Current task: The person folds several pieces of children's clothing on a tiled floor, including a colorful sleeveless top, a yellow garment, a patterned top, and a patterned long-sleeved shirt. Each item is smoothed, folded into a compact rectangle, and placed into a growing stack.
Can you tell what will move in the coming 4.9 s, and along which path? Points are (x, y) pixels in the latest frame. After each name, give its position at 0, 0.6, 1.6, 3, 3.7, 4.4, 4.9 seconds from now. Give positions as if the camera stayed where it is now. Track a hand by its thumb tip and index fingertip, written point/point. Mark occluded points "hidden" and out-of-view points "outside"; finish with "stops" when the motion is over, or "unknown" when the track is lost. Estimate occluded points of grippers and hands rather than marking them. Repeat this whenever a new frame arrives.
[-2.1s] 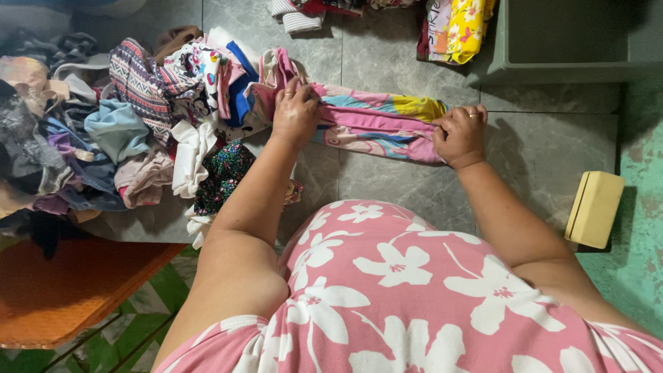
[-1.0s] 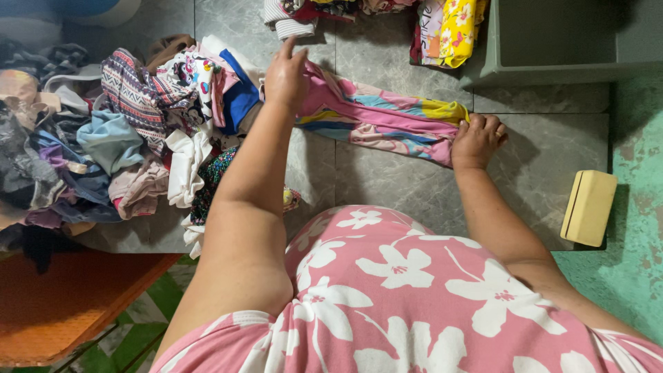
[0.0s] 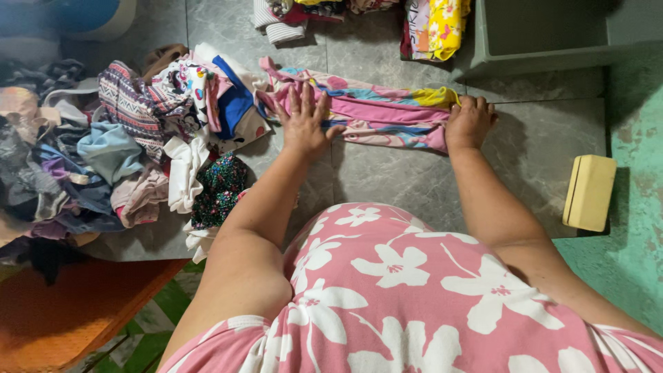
pink, blue and yellow sleeveless top: (357, 111) (356, 106) (342, 105) (337, 102) stops
left hand: (345, 126)/(326, 91) (326, 116)/(320, 88) (407, 143)/(407, 139) (371, 148)/(372, 145) (393, 180)/(378, 152) (371, 166)/(367, 161) (351, 151)/(351, 148)
right hand: (455, 108)/(462, 102) (441, 126)/(450, 126) (429, 101)/(430, 95) (413, 112)/(415, 110) (420, 124)/(404, 116) (414, 117)/(405, 114) (408, 116)/(402, 115)

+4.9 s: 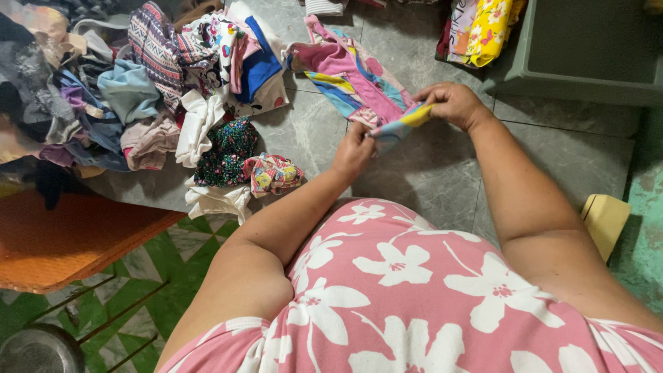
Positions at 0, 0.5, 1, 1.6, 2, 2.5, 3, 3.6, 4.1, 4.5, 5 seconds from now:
pink, blue and yellow sleeveless top: (360, 85) (360, 86) (361, 87) (361, 82) (361, 82) (385, 98) (380, 100) (379, 95) (379, 95) (378, 93) (381, 101)
left hand: (370, 138)/(370, 136) (375, 134)/(357, 128) (372, 137)/(368, 131) (389, 162)/(388, 142) (384, 150)/(390, 142) (376, 171)/(378, 164) (365, 169)/(374, 155) (358, 132)/(350, 134) (369, 133)/(358, 137) (370, 162)/(375, 141) (366, 144)/(367, 136)
right hand: (432, 114)/(427, 112) (409, 95)/(415, 84) (413, 105)/(410, 97) (425, 103)/(418, 88) (425, 111)/(408, 102) (427, 161)/(420, 144) (418, 146)/(414, 134) (413, 129)/(416, 116) (411, 123)/(421, 111) (412, 151)/(408, 129) (426, 135)/(414, 126)

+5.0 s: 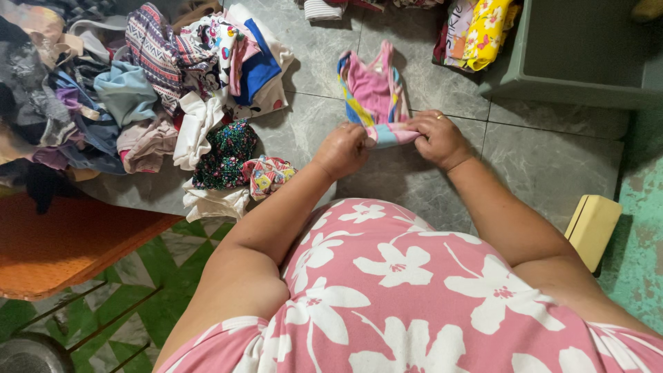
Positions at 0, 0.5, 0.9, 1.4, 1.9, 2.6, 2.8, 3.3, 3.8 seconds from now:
pink, blue and yellow sleeveless top: (376, 104) (377, 107) (377, 106) (376, 106) (380, 112) (378, 107) (374, 109) (370, 111) (364, 94)
left hand: (362, 146)/(363, 139) (357, 120)/(345, 104) (361, 145)/(370, 129) (358, 137)/(366, 122) (359, 136)/(358, 117) (358, 113)/(348, 106) (357, 107)/(349, 93) (357, 102)/(337, 89) (359, 91)/(361, 88)
right hand: (421, 137)/(409, 128) (417, 111)/(418, 103) (398, 138)/(395, 114) (407, 137)/(398, 114) (406, 127)/(406, 111) (399, 109)/(401, 82) (386, 112)/(384, 86) (381, 117)/(388, 106) (380, 104)/(380, 91)

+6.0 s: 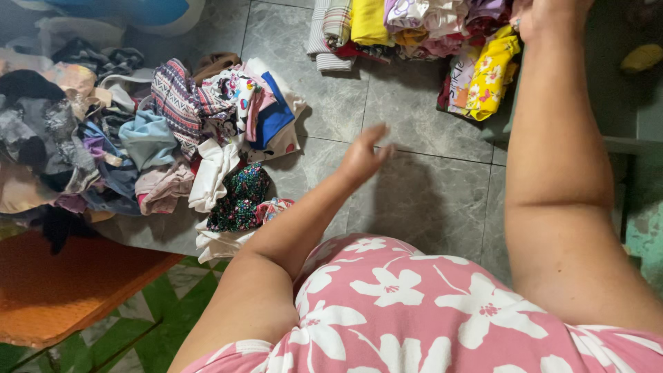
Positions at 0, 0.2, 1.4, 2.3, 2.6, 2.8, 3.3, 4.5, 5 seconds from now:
pink, blue and yellow sleeveless top: hidden (469, 21) (400, 93) hidden hidden hidden hidden hidden hidden
red and yellow diamond-patterned top: (272, 209) (272, 209) (272, 209) (272, 209) (272, 209) (272, 209) (272, 209) (371, 119) (388, 115)
left hand: (394, 145)/(390, 125) (381, 63)/(387, 52) (394, 70)/(395, 60) (389, 138)/(377, 129) (389, 140)/(376, 128) (390, 141)/(377, 128) (352, 175)/(345, 166) (365, 105)/(362, 97) (351, 87)/(354, 88)

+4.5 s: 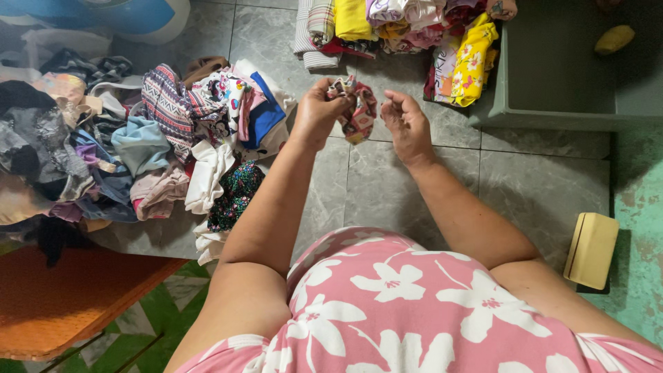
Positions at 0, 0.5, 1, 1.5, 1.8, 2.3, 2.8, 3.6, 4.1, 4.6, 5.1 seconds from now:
red and yellow diamond-patterned top: (354, 108) (372, 103) (377, 119) (398, 88) (417, 71) (402, 87) (414, 98) (368, 134) (373, 141) (370, 144) (364, 147)
left hand: (353, 97)/(349, 88) (337, 79)/(341, 80) (383, 98)/(386, 91) (336, 88)/(337, 85) (319, 50)/(321, 51) (402, 58)/(403, 49) (355, 113)/(357, 103) (318, 161)/(317, 153) (325, 104)/(319, 97) (317, 105)/(312, 104) (312, 100)/(306, 97)
right hand: (385, 109)/(385, 96) (416, 94)/(421, 92) (386, 100)/(386, 80) (466, 66)/(474, 58) (519, 49)/(528, 44) (409, 88)/(439, 39) (474, 43)/(484, 39) (423, 181)/(424, 172) (423, 102)/(436, 109) (424, 111)/(430, 100) (429, 113)/(434, 108)

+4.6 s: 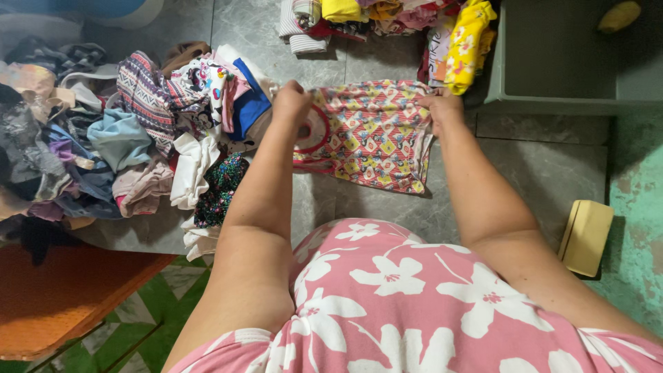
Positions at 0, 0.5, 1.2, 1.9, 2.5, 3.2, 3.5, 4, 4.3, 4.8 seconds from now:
red and yellow diamond-patterned top: (365, 135) (359, 138) (357, 146) (361, 149) (359, 170) stops
yellow floral garment: (468, 47) (468, 47) (422, 60) (421, 64) (380, 111) (389, 129) (389, 126) (389, 121) (388, 117) (392, 121)
left hand: (309, 95)/(304, 94) (304, 89)/(297, 87) (319, 101)/(311, 99) (366, 163)/(366, 129) (325, 117)/(323, 111) (370, 137)/(365, 126) (368, 131)/(362, 120) (361, 128)/(357, 117) (353, 116)/(347, 106) (361, 144)/(358, 135)
right hand: (419, 99)/(426, 88) (425, 101)/(430, 96) (369, 83)/(387, 53) (396, 75)/(390, 64) (372, 134)/(366, 120) (389, 130)/(380, 125) (387, 145)/(387, 126) (385, 150)/(387, 126) (392, 134)/(396, 122) (390, 139)/(394, 129)

